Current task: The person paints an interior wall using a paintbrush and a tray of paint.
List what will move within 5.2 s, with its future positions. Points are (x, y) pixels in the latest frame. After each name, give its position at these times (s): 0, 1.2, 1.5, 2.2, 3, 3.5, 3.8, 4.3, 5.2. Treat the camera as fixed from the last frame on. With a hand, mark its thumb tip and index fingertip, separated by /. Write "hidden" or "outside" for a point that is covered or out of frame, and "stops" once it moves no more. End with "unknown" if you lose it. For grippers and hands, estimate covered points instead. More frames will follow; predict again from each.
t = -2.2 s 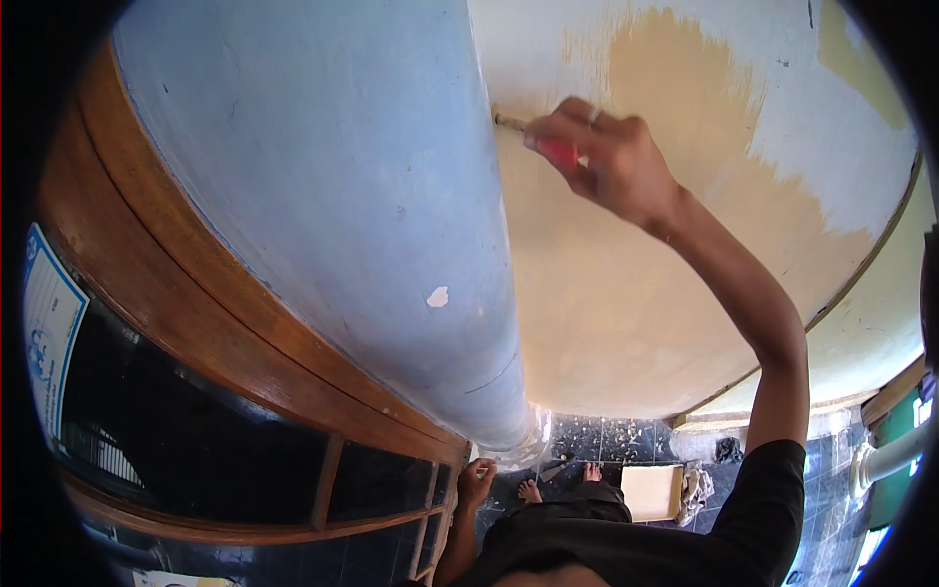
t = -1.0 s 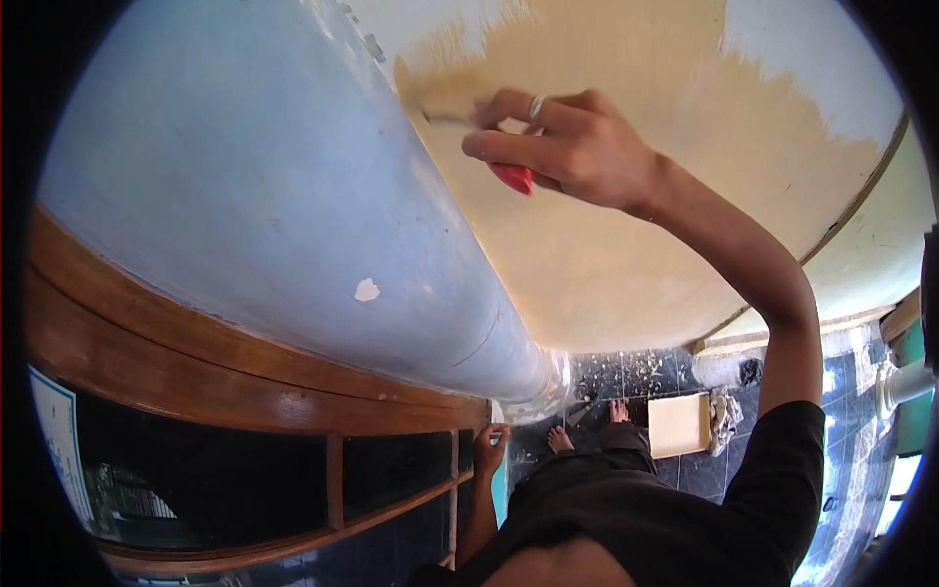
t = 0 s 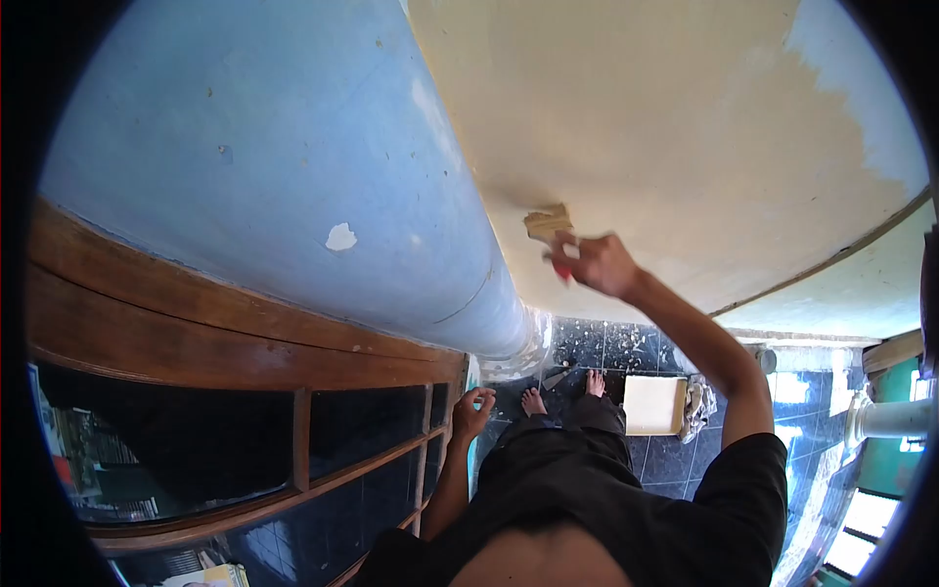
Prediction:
paintbrush with red-tipped handle: (555, 238) (547, 259) (512, 127) (509, 158) (652, 415) (676, 444) (671, 442) (653, 434) (649, 440)
left hand: (493, 398)/(492, 393) (486, 404)/(486, 399) (484, 400)/(483, 395) (485, 404)/(483, 399) (499, 427)/(497, 422) (550, 414)/(550, 408) (591, 436)/(588, 431) (574, 464)/(577, 457) (577, 453)/(578, 449)
right hand: (567, 259)/(549, 252) (558, 271)/(542, 267) (538, 182)/(515, 181) (533, 207)/(511, 202) (661, 419)/(658, 418) (672, 442)/(671, 444) (666, 451)/(666, 448) (654, 439)/(653, 441) (648, 445)/(652, 443)

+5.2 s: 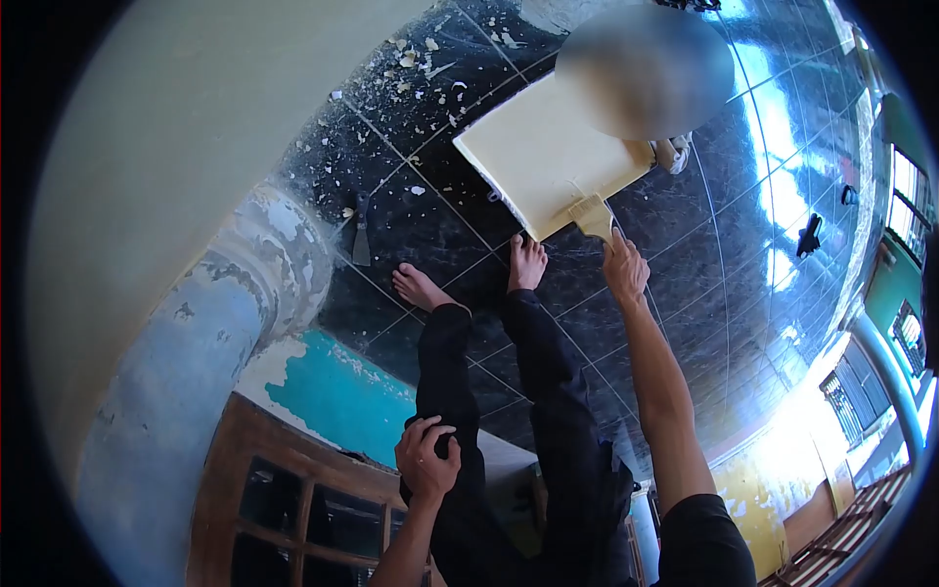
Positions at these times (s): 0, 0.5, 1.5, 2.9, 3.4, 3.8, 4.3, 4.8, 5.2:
left hand: (452, 440)/(449, 430) (452, 441)/(450, 431) outside unknown

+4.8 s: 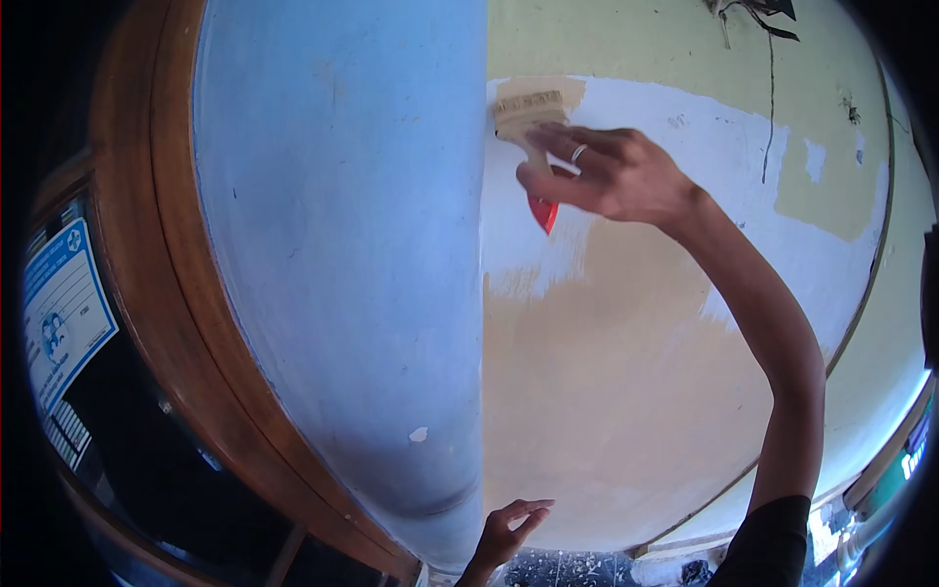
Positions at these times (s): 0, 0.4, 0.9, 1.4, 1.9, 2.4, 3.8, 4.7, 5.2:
paintbrush with red-tipped handle: (536, 147) (532, 133) (526, 149) (564, 107) (590, 111) (569, 94) (524, 265) (557, 183) (536, 215)
left hand: (544, 513)/(549, 504) (544, 512)/(550, 502) (543, 515)/(548, 506) (541, 515)/(546, 507) (530, 517)/(534, 507) (526, 517)/(528, 508) (524, 531)/(527, 521) stops
right hand: (564, 155)/(540, 163) (564, 142)/(541, 153) (547, 163)/(540, 168) (599, 143)/(590, 137) (593, 130)/(585, 96) (584, 121)/(575, 105) (555, 300)/(549, 296) (575, 212)/(567, 201) (563, 240)/(554, 237)

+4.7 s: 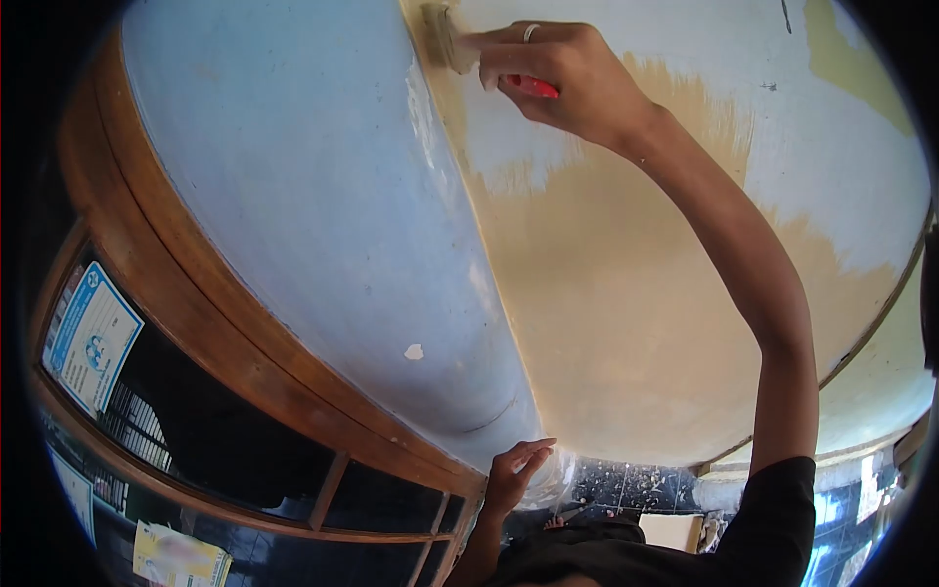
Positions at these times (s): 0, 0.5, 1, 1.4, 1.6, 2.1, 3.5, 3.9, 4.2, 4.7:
paintbrush with red-tipped handle: (478, 59) (478, 99) (488, 167) (502, 106) (529, 229) (539, 178) (453, 96) (502, 219) (499, 172) (486, 107)
left hand: (546, 452)/(552, 441) (544, 454)/(550, 443) (540, 456)/(546, 445) (541, 455)/(546, 444) (540, 453)/(546, 441) (543, 453)/(550, 443) (527, 456)/(537, 446) stops
right hand: (517, 83)/(495, 74) (520, 119)/(506, 118) (527, 181)/(505, 180) (538, 125)/(527, 127) (561, 237)/(547, 234) (562, 186)/(561, 163) (481, 126)/(466, 120) (520, 225)/(510, 215) (528, 215)/(517, 212) (527, 128)/(493, 113)

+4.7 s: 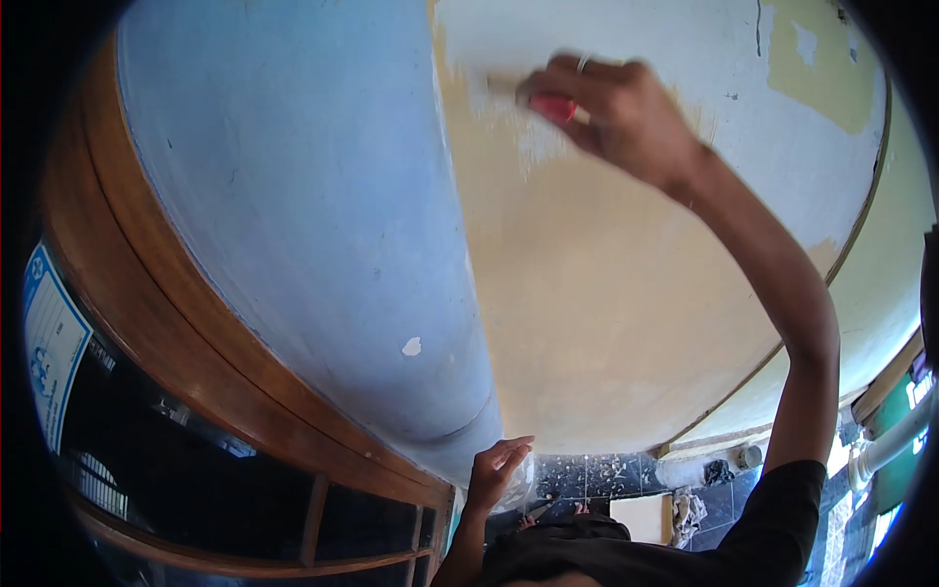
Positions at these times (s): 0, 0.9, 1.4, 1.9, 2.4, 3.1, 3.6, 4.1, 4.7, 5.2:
paintbrush with red-tipped handle: (519, 91) (540, 230) (570, 230) (565, 251) (587, 257) (586, 144) (518, 264) (513, 324) (536, 350) (629, 498)
left hand: (523, 448)/(530, 439) (527, 454)/(534, 444) (535, 452)/(542, 443) (541, 457)/(549, 449) (538, 462)/(545, 453) (537, 467)/(544, 457) (536, 465)/(542, 456) (533, 471)/(539, 461) (551, 474)/(557, 466) (632, 501)/(632, 509)
right hand: (553, 115)/(528, 97) (558, 238)/(552, 229) (589, 241)/(586, 234) (584, 261)/(581, 256) (603, 268)/(602, 266) (606, 156)/(595, 140) (537, 273)/(528, 269) (531, 343)/(523, 343) (552, 372)/(543, 364) (642, 514)/(641, 511)

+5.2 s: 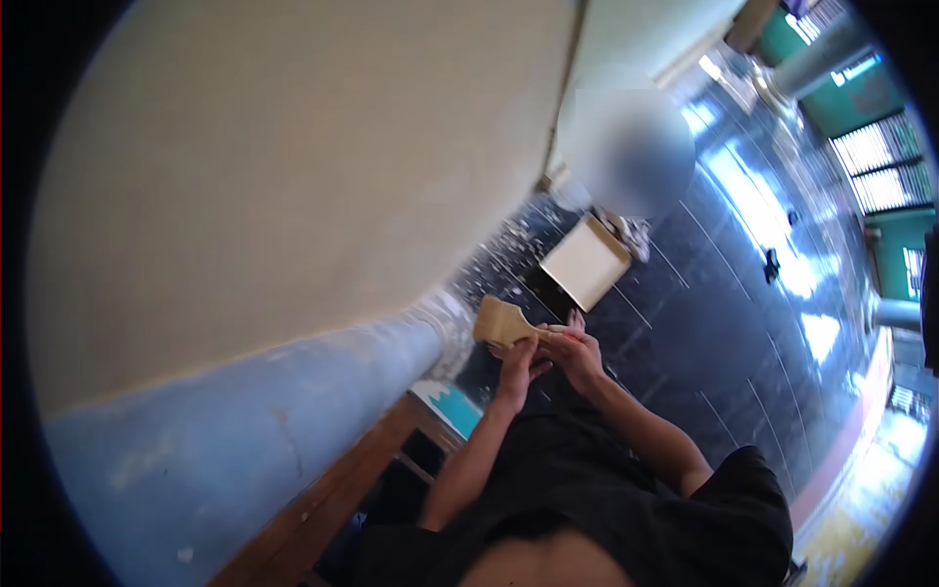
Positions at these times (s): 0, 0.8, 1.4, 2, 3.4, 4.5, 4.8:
paintbrush with red-tipped handle: (525, 330) (607, 277) (609, 284) (617, 284) (633, 236) hidden hidden
left hand: (529, 335)/(541, 334) (560, 360)/(558, 355) (561, 355)/(559, 351) (555, 354)/(554, 350) (583, 350)/(577, 342) (501, 353)/(499, 333) (487, 358)/(487, 340)
right hand: (555, 336)/(552, 332) (610, 282)/(613, 277) (611, 289)/(616, 285) (621, 288)/(623, 291) (640, 242)/(631, 256) unknown

